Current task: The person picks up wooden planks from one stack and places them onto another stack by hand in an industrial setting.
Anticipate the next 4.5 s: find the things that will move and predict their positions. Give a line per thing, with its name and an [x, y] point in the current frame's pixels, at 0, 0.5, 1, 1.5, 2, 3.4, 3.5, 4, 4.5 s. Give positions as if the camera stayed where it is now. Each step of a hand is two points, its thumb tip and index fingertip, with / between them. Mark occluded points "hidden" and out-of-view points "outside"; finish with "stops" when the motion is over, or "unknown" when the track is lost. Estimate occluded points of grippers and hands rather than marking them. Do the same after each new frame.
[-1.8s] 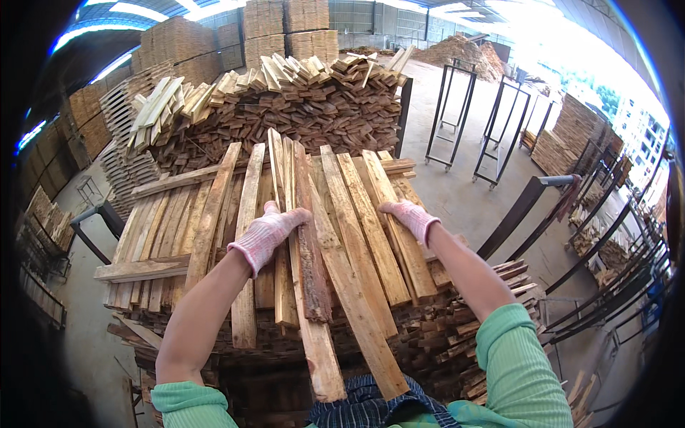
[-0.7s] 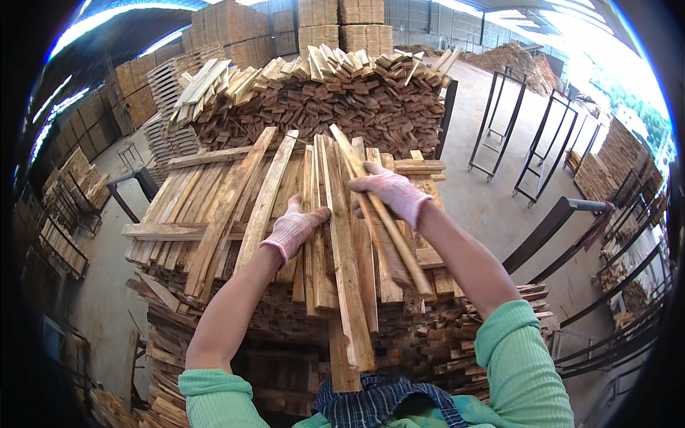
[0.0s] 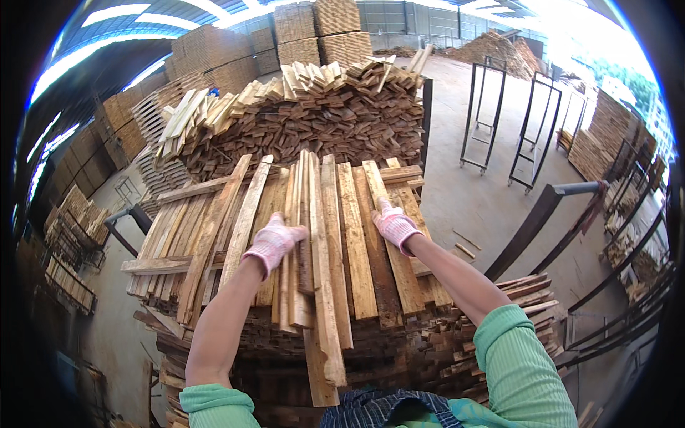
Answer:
bunch of long narrow wooden slats: [308, 241] [317, 240] [312, 237] [309, 255] [306, 255] [325, 232] [329, 236] [328, 249] [320, 257]
light yellow wooden plank: [315, 230] [348, 181] [422, 191] [406, 214] [423, 227] stops
narrow brown wooden slat: hidden hidden hidden hidden hidden [524, 334] [522, 331] [525, 346] [448, 220]
left hand: [305, 229]/[283, 214] [346, 183]/[317, 167] [428, 201]/[409, 180] [325, 237]/[305, 219] [313, 244]/[294, 223] [327, 251]/[312, 204] [335, 250]/[317, 204] [333, 250]/[312, 208] [334, 241]/[311, 206]
right hand: [376, 213]/[380, 204] [379, 229]/[379, 215] [409, 188]/[416, 160] [394, 209]/[401, 191] [422, 231]/[419, 219] [496, 337]/[510, 336] [494, 342]/[513, 339] [494, 369]/[514, 361] [461, 291]/[468, 263]

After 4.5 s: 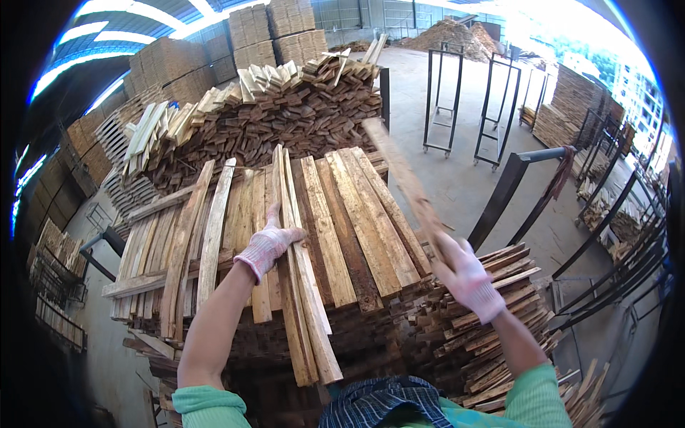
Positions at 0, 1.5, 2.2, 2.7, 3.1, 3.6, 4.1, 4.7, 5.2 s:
bunch of long narrow wooden slats: [293, 251] [177, 249] [150, 260] [156, 257] [153, 246] [172, 237] [154, 230] [176, 411] [295, 375]
pale whitish wooden plank: [213, 230] [231, 250] [209, 233] [268, 198] [320, 212] [297, 170] [297, 175] [295, 172] [297, 167]
narrow brown wooden slat: [417, 198] [394, 190] stops
left hand: [305, 234]/[278, 202] [193, 215]/[184, 186] [166, 255]/[158, 229] [166, 250]/[159, 224] [168, 244]/[162, 218] [179, 251]/[173, 222] [158, 248]/[151, 219] [194, 404]/[175, 399] [290, 371]/[300, 366]
right hand: [441, 267]/[444, 238] [219, 225]/[232, 201] [184, 226]/[198, 199] [242, 221]/[237, 177] [331, 232]/[310, 213] [303, 175]/[280, 176] [288, 177]/[277, 169] [289, 177]/[282, 162] [345, 189]/[341, 170]

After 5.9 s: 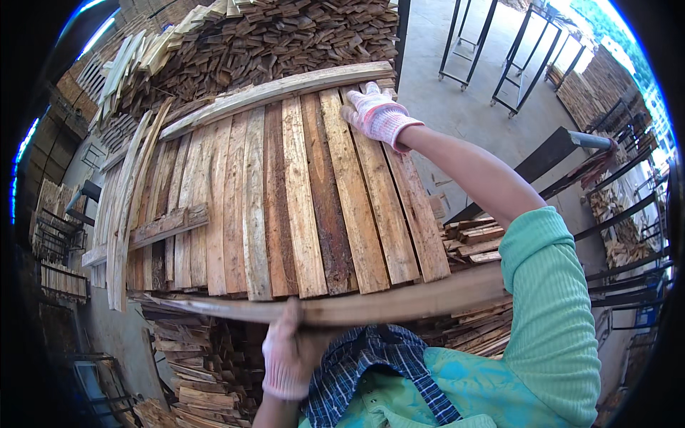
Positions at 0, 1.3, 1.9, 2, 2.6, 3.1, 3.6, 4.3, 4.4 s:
bunch of long narrow wooden slats: [316, 312] [273, 216] [260, 229] [245, 235] [266, 223] [348, 211] hidden hidden hidden
long tan wooden plank: [134, 193] [134, 193] [134, 193] [134, 193] [133, 208] [242, 92] hidden hidden hidden
left hand: [291, 305]/[310, 297] [240, 245]/[226, 207] [150, 203]/[143, 177] [122, 198]/[113, 183] [140, 193]/[135, 166] [233, 120]/[241, 101] [504, 185]/[521, 175] outside outside
right hand: [344, 110]/[354, 97] [293, 228]/[271, 206] [299, 238]/[275, 208] [295, 246]/[274, 207] [286, 239]/[286, 190] [284, 250]/[285, 213] outside unknown

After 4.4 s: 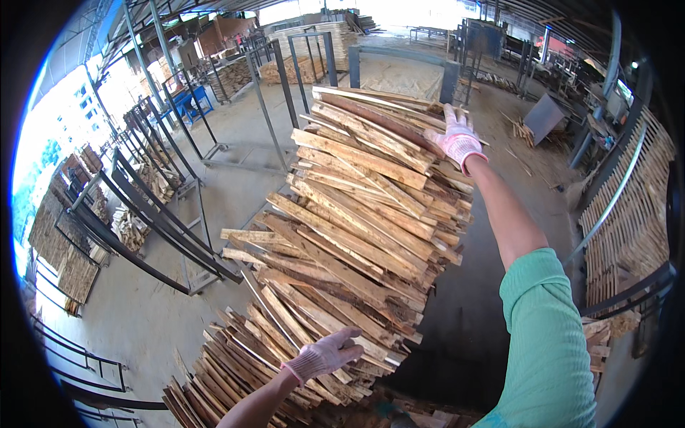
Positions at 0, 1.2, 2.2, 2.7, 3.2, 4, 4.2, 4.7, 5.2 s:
large bundle of mixed wooden planks: [380, 131] [374, 148] [345, 212] [332, 223] [342, 226] [341, 222] [347, 266] [347, 315] [350, 376]
flat pinkish wooden plank: hidden [430, 139] [430, 139] [430, 139] [422, 183] [383, 222] [389, 271] [391, 305] [396, 372]
left hand: [362, 350]/[356, 335] [386, 174]/[358, 188] [357, 273]/[340, 277] [369, 262]/[334, 272] [368, 263]/[336, 271] [346, 277]/[331, 275] [352, 324]/[341, 324] [354, 358]/[349, 351] [346, 421]/[345, 416]
right hand: [427, 134]/[449, 106] [410, 190]/[429, 157] [378, 297]/[394, 252] [412, 161]/[437, 150] [415, 224]/[427, 207] [368, 255]/[392, 229] [382, 317]/[388, 294] [387, 350]/[391, 336] [398, 399]/[393, 394]

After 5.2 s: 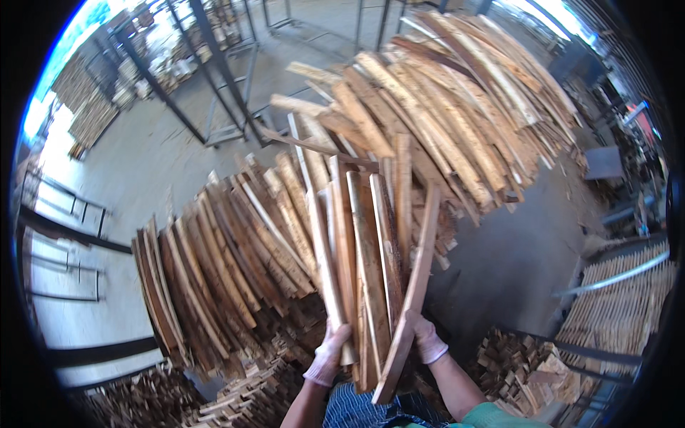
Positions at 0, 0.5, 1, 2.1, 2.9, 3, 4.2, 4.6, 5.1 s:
large bundle of mixed wooden planks: [364, 273] [346, 311] [144, 418] hidden hidden hidden hidden hidden hidden
flat pinkish wooden plank: [415, 289] [414, 302] [244, 291] hidden hidden hidden hidden hidden hidden
left hand: [345, 325]/[338, 319] [344, 365]/[325, 337] outside unknown
right hand: [409, 320]/[401, 314] [410, 328]/[398, 322] [326, 402]/[306, 374] unknown

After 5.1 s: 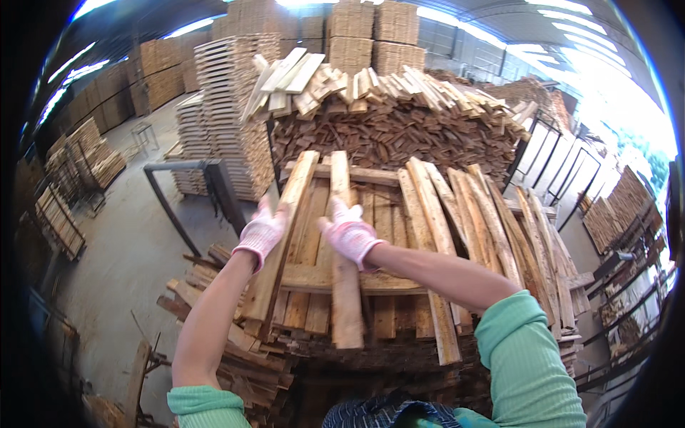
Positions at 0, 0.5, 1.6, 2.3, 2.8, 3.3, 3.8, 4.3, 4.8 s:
large bundle of mixed wooden planks: [471, 235] [471, 235] [471, 235] [471, 235] [471, 235] [550, 269] [519, 257] [510, 256] [522, 250]
thick pale wooden planks: [280, 235] [290, 242] [276, 236] [295, 216] [292, 225] stops
wide beige wooden plank: [344, 246] [298, 248] [298, 248] [304, 240] [306, 232] stops
long yellow wooden plank: [430, 262] [430, 262] [430, 262] [330, 233] [328, 236] [328, 236] [328, 236] [328, 236] [328, 220]
wide orange wooden plank: hidden hidden hidden [486, 241] [497, 234] [473, 253] [382, 236] [367, 237] [351, 236]
left hand: [289, 208]/[269, 198] [315, 203]/[314, 181] [296, 208]/[278, 210] [303, 211]/[279, 203] [397, 256]/[392, 236] [488, 252]/[471, 217] [402, 246]/[385, 204] [377, 231]/[369, 213] [362, 234]/[354, 210]
right hand: [317, 220]/[338, 196] [405, 217]/[406, 196] [418, 226]/[434, 190] [310, 223]/[315, 212] [488, 228]/[495, 202] [524, 238]/[529, 210] [504, 247]/[513, 222] [502, 255]/[515, 225] [529, 242]/[537, 220]

